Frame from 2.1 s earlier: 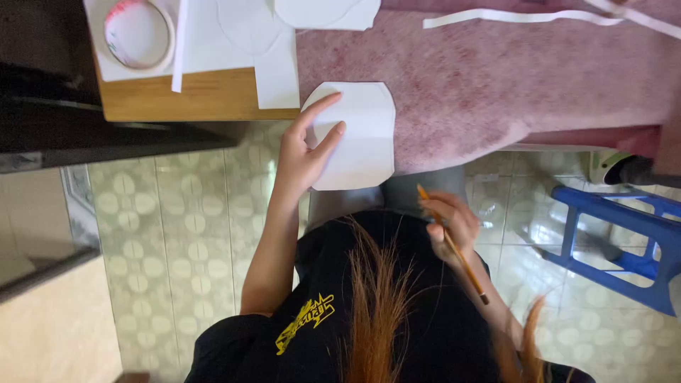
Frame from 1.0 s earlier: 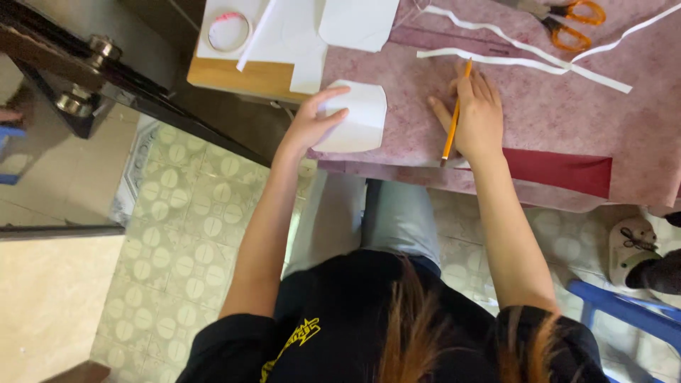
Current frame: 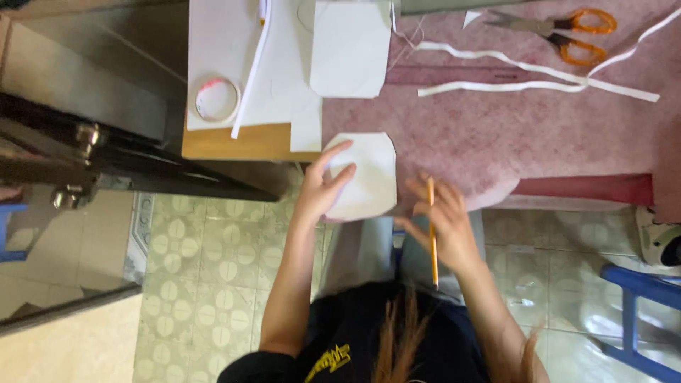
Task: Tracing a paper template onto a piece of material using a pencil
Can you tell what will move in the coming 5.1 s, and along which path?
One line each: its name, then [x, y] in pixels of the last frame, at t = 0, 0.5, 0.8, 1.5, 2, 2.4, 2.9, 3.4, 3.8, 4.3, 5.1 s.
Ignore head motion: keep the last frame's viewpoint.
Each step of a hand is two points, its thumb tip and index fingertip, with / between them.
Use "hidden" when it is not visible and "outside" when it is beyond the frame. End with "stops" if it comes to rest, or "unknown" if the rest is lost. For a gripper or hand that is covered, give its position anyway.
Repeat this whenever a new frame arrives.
orange pencil: [433, 232] [433, 215] [430, 201] [439, 190] [456, 213] [459, 208] [457, 208] [457, 208] [458, 208] [456, 204] [454, 203]
left hand: [355, 166]/[350, 142] [361, 175]/[360, 153] stops
right hand: [399, 218]/[414, 214] [400, 199]/[418, 201] [395, 187]/[414, 191] [404, 192]/[416, 188] [424, 194]/[428, 194] [426, 179]/[424, 188] [424, 177]/[422, 188] [424, 177]/[421, 186] [427, 178]/[422, 185] [424, 173]/[419, 181] [423, 170]/[419, 181]

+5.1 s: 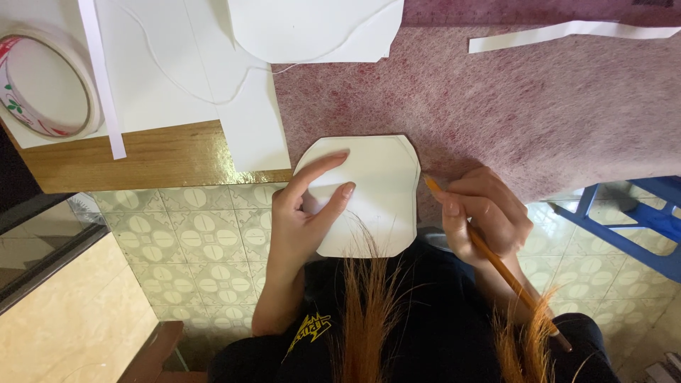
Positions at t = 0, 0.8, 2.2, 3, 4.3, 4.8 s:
orange pencil: [497, 262] [501, 272] [513, 324] [473, 255] [449, 243] [448, 240]
left hand: [353, 190]/[343, 160] [353, 189]/[343, 161] [356, 186]/[343, 148] stops
right hand: [448, 197]/[438, 201] [445, 200]/[440, 208] [479, 285]/[480, 288] [455, 243]/[462, 235] [447, 247]/[435, 218] [443, 246]/[434, 219]

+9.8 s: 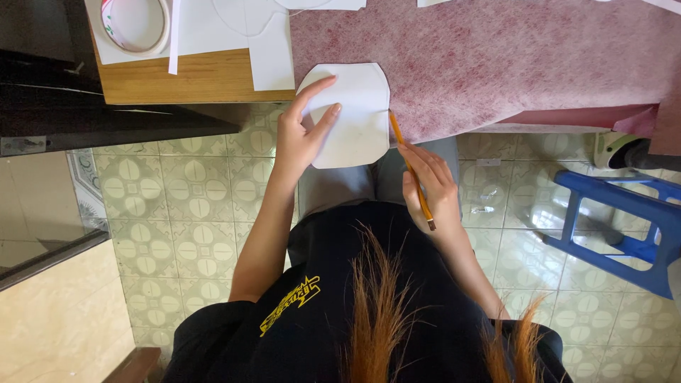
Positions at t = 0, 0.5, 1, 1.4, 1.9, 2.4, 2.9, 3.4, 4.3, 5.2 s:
orange pencil: [411, 169] [412, 170] [412, 170] [415, 166] [417, 163] [414, 160] [414, 160] [413, 168] [413, 172] [446, 177]
right hand: [409, 171]/[400, 148] [408, 171]/[399, 148] [409, 169]/[400, 147] [414, 169]/[405, 145] [415, 164]/[405, 141] [412, 162]/[403, 137] [411, 161]/[402, 137] [410, 169]/[401, 146] [409, 171]/[399, 149] [393, 187]/[411, 192]

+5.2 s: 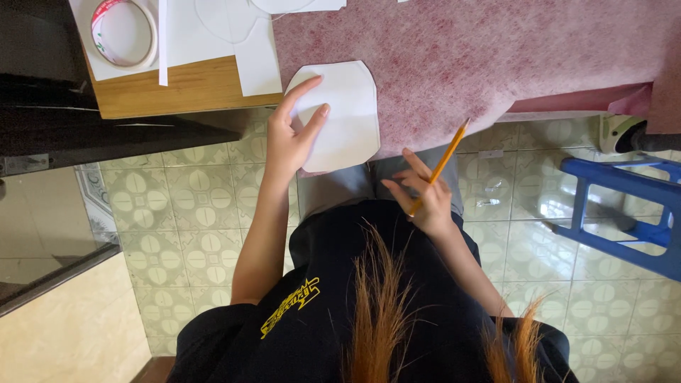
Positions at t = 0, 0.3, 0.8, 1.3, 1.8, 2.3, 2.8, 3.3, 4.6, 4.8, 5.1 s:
orange pencil: [439, 168] [416, 171] [427, 167] [432, 159] [424, 167] [403, 154] [403, 152] [402, 150] [405, 165] [406, 166] [409, 159]
right hand: [388, 182]/[405, 185] [376, 171]/[392, 186] [381, 167]/[397, 188] [395, 164]/[402, 187] [439, 217]/[422, 168] [405, 161]/[397, 142] [405, 159]/[397, 140] [404, 157]/[395, 138] [409, 169]/[397, 155] [409, 168]/[398, 155] [413, 166]/[403, 149]

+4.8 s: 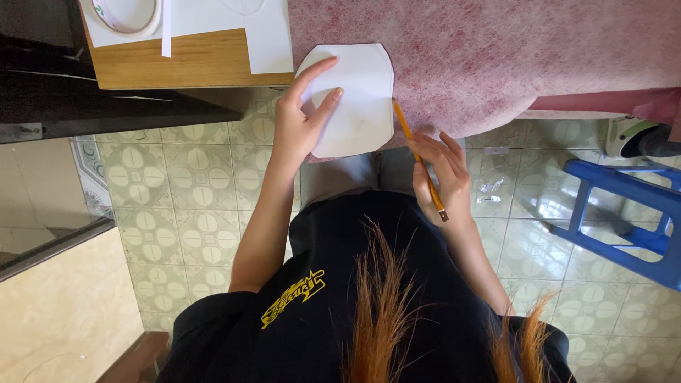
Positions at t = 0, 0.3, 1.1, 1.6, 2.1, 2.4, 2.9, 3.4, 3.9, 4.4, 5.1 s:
orange pencil: [419, 160] [423, 153] [419, 145] [420, 153] [421, 160] [424, 149] [421, 143] [421, 155] [427, 149] [421, 145] [421, 156]
right hand: [422, 162]/[411, 147] [427, 161]/[417, 142] [420, 150]/[412, 132] [423, 159]/[412, 141] [423, 163]/[413, 148] [428, 155]/[418, 136] [422, 151]/[414, 130] [423, 158]/[413, 141] [429, 155]/[420, 134] [424, 148]/[413, 127] [422, 159]/[412, 141]

